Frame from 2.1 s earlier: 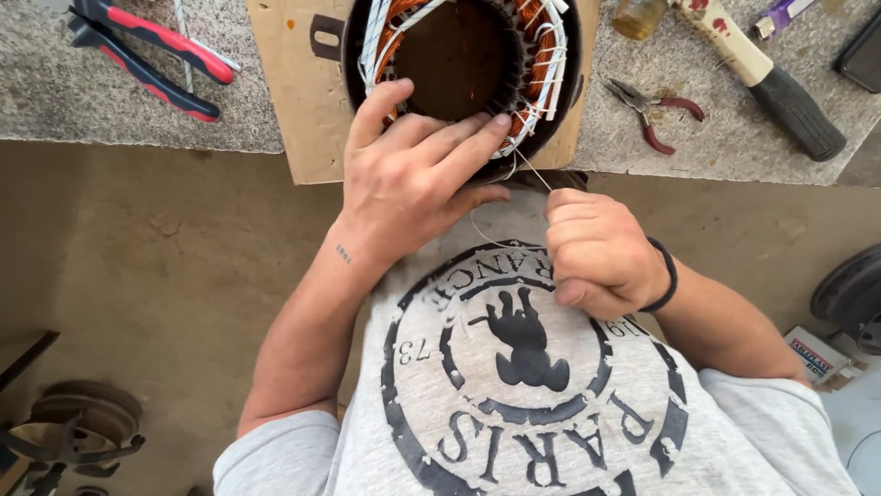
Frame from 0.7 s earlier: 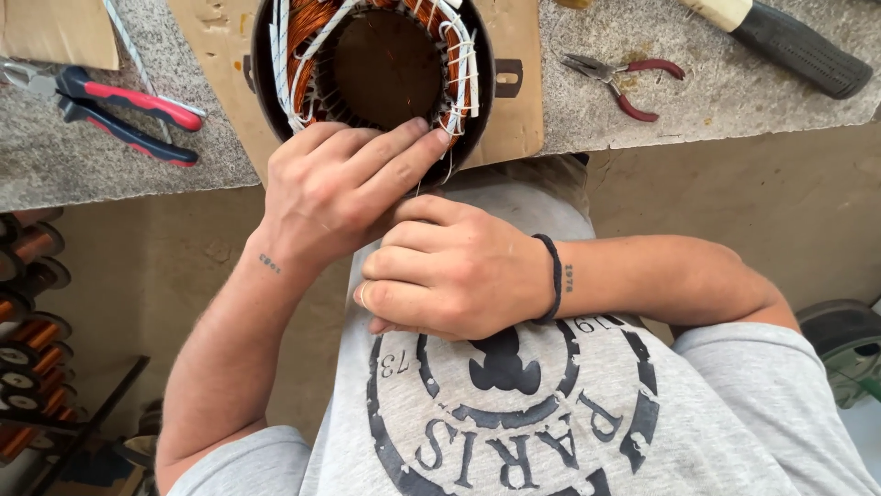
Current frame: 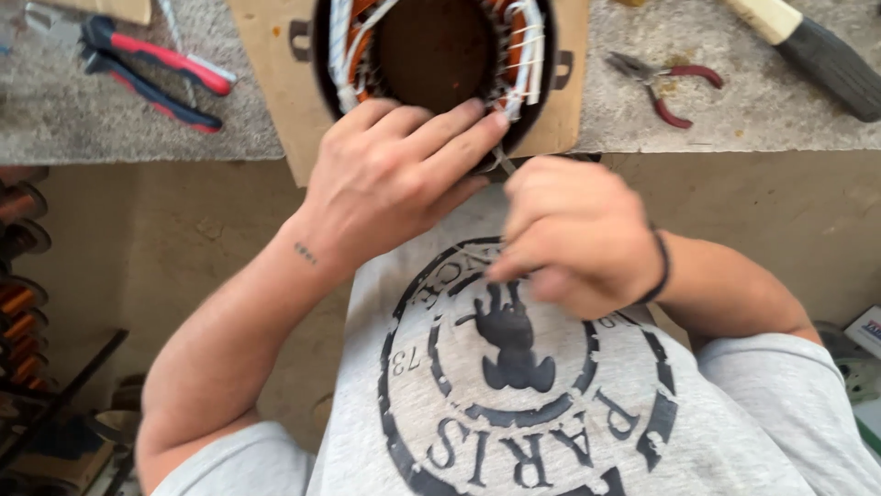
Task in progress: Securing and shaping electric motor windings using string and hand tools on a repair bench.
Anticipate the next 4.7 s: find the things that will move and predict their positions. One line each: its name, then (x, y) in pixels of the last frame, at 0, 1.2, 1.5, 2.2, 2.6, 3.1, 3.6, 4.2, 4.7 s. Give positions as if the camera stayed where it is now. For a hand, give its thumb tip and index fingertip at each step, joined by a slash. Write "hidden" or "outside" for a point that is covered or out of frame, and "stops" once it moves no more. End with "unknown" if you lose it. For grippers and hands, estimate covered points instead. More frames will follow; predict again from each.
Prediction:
motor stator with copper windings: (434, 58) (435, 35) (436, 32) (386, 8) (392, 20) (404, 35) (393, 30) (411, 35) (415, 46)
white lacing string: (507, 165) (429, 145) (413, 119) (433, 136) (474, 122) (443, 236) (596, 194) (481, 170) (496, 288)
left hand: (495, 169)/(498, 124) (401, 172)/(406, 187) (396, 160)/(406, 179) (383, 130)/(399, 137) (452, 145)/(473, 153) (416, 273)/(433, 290) (479, 232)/(511, 230) (461, 153)/(468, 130) (478, 157)/(470, 124)
right hand: (529, 294)/(490, 279) (510, 133)/(516, 133) (494, 127)/(500, 134) (463, 136)/(467, 107) (533, 143)/(518, 126) (467, 172)/(445, 140) (541, 217)/(552, 224) (473, 211)/(517, 215) (503, 291)/(548, 272)

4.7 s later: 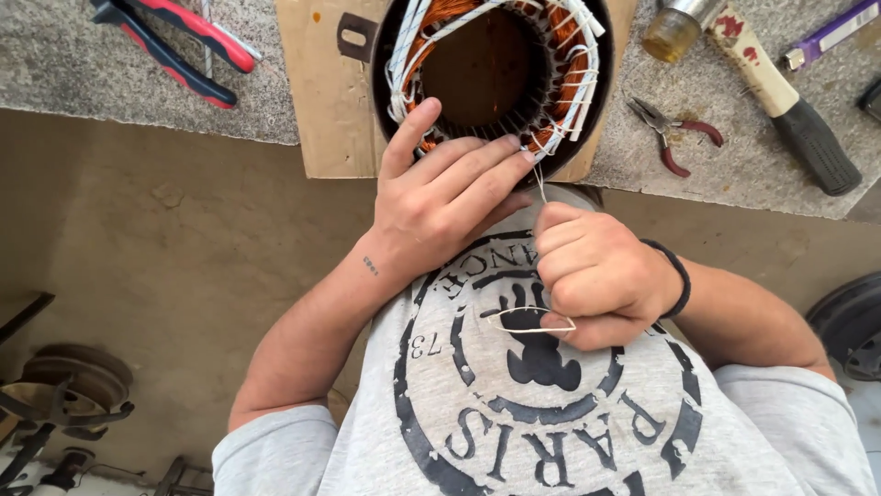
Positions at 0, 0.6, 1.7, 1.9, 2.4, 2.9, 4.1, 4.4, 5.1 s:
motor stator with copper windings: (491, 72) (484, 74) (482, 78) (480, 84) (484, 81) (488, 70) (463, 80) (469, 75) (462, 91)
white lacing string: (537, 317) (547, 229) (547, 229) (550, 292) (579, 177) (729, 241) (713, 199) (639, 186) (855, 278)
soft-faced mallet with black grip: (760, 76) (760, 76) (760, 76) (760, 76) (760, 76) (760, 76) (760, 76) (760, 76) (709, 23)
left hand: (535, 188)/(528, 154) (530, 193)/(524, 162) (508, 186)/(514, 170) (512, 182)/(517, 174) (529, 193)/(527, 168) (539, 195)/(530, 170) (589, 151)/(523, 132) (564, 133)/(518, 108) (814, 260)/(746, 258)
right hand: (547, 321)/(585, 306) (653, 333)/(644, 313) (549, 208)/(566, 136) (544, 150)/(542, 131) (566, 217)/(558, 171) (782, 342)/(637, 229) (528, 99)/outside (526, 69)/outside (708, 41)/(739, 6)

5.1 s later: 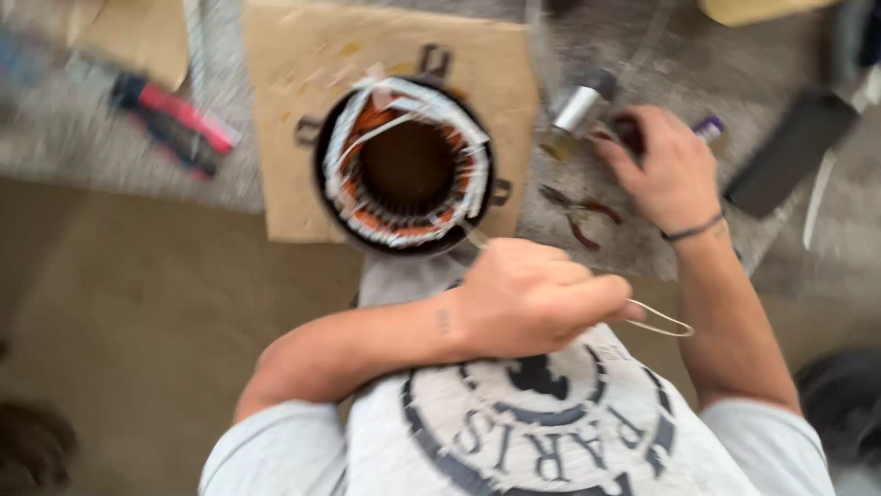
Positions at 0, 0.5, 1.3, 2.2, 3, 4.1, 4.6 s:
white lacing string: (658, 320) (452, 257) (447, 253) (450, 272) (467, 279) (467, 284) (482, 290)
soft-faced mallet with black grip: (606, 131) (656, 77) (500, 125) (513, 123) (523, 202) (528, 232) (525, 238)
left hand: (633, 306)/(595, 306) (587, 354)/(552, 329) (531, 363)/(539, 354) (514, 402)/(528, 392) (524, 409)/(528, 400) (522, 402)/(519, 392) (534, 412)/(542, 407)
right hand: (600, 144)/(620, 121) (618, 127)/(600, 52) (515, 143)/(448, 102) (501, 155)/(494, 143) (551, 215)/(495, 160) (551, 247)/(499, 192) (590, 224)/(492, 189)

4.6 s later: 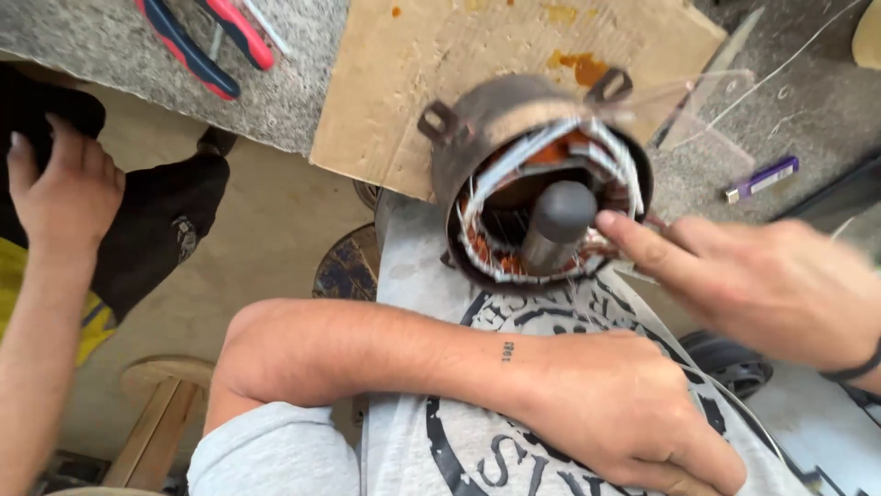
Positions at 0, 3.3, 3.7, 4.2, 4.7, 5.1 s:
white lacing string: (592, 314) hidden (553, 260) (579, 227) (765, 426) (707, 435)
soft-faced mallet with black grip: (603, 241) hidden hidden (774, 223) stops
dark flat metal tool: hidden (581, 280) (584, 282) (594, 302) hidden hidden
right hand: (715, 263)/(623, 203) (597, 263)/(630, 296) (641, 274)/(636, 309) (640, 283)/(643, 325) (771, 188)/(844, 155) (635, 339)/(640, 312)

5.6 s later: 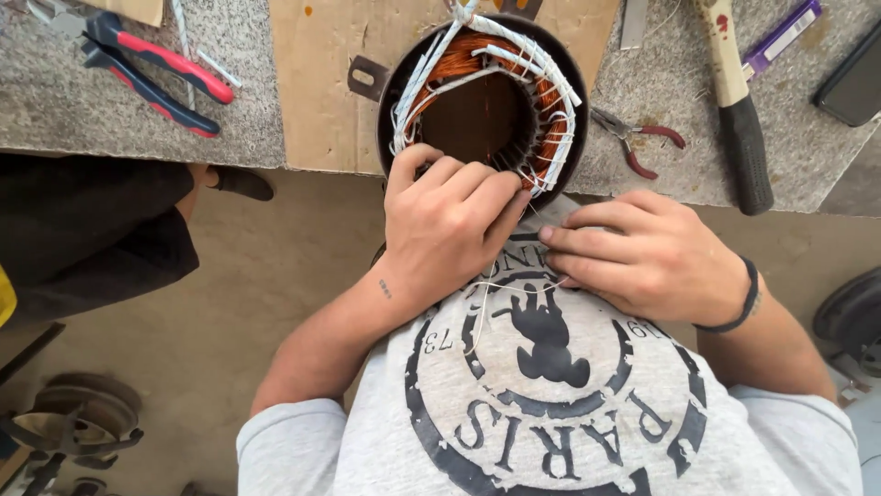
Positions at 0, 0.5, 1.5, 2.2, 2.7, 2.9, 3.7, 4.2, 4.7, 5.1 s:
motor stator with copper windings: (482, 117) (478, 111) (492, 105) (502, 104) (495, 115) (495, 115) (470, 102) (471, 101) (478, 125) (478, 122)
white lacing string: (516, 282) (460, 287) (626, 245) (664, 271) (657, 294) (600, 216) hidden hidden hidden hidden
left hand: (527, 180)/(504, 197) (517, 182)/(501, 197) (534, 176)/(513, 194) (536, 178)/(520, 191) (576, 247)/(545, 235) (558, 214)/(507, 207) (578, 187)/(509, 181) (564, 238)/(489, 225) (647, 268)/(577, 265) (629, 250)/(547, 253)
right hand: (565, 278)/(555, 262) (528, 192)/(527, 160) (878, 417)/(730, 375) outside/(767, 435) (841, 465)/(748, 442) (699, 213)/(658, 234) (509, 106)/(480, 30) (512, 137)/(499, 76) (565, 183)/(551, 215) (536, 189)/(498, 196)

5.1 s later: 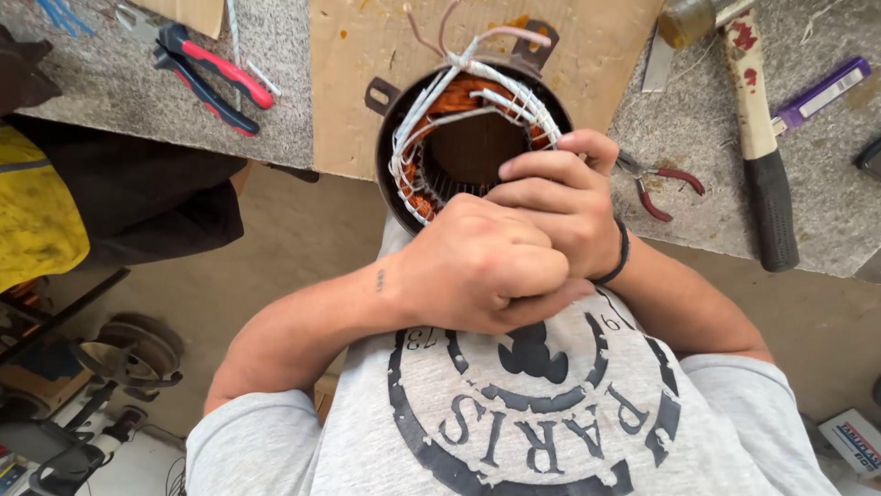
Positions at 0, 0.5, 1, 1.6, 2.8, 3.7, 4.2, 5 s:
motor stator with copper windings: (475, 145) (475, 148) (469, 158) (478, 140) (456, 107) (457, 94) (467, 94) (471, 99)
white lacing string: hidden hidden hidden (526, 298) (505, 309) (546, 279) (537, 274) (591, 286)
left hand: (591, 292)/(519, 281) (579, 319)/(515, 296) (533, 420)/(502, 375) (524, 252)/(504, 196) (485, 213)/(489, 180) (483, 212)/(488, 179) (490, 215)/(494, 179) (494, 211)/(499, 179)
right hand: (521, 217)/(493, 215) (519, 231)/(500, 226) (520, 298)/(493, 269) (546, 338)/(573, 354) (507, 188)/(517, 178) (558, 211)/(543, 208) (536, 190)/(555, 178) (719, 463)/(680, 433)

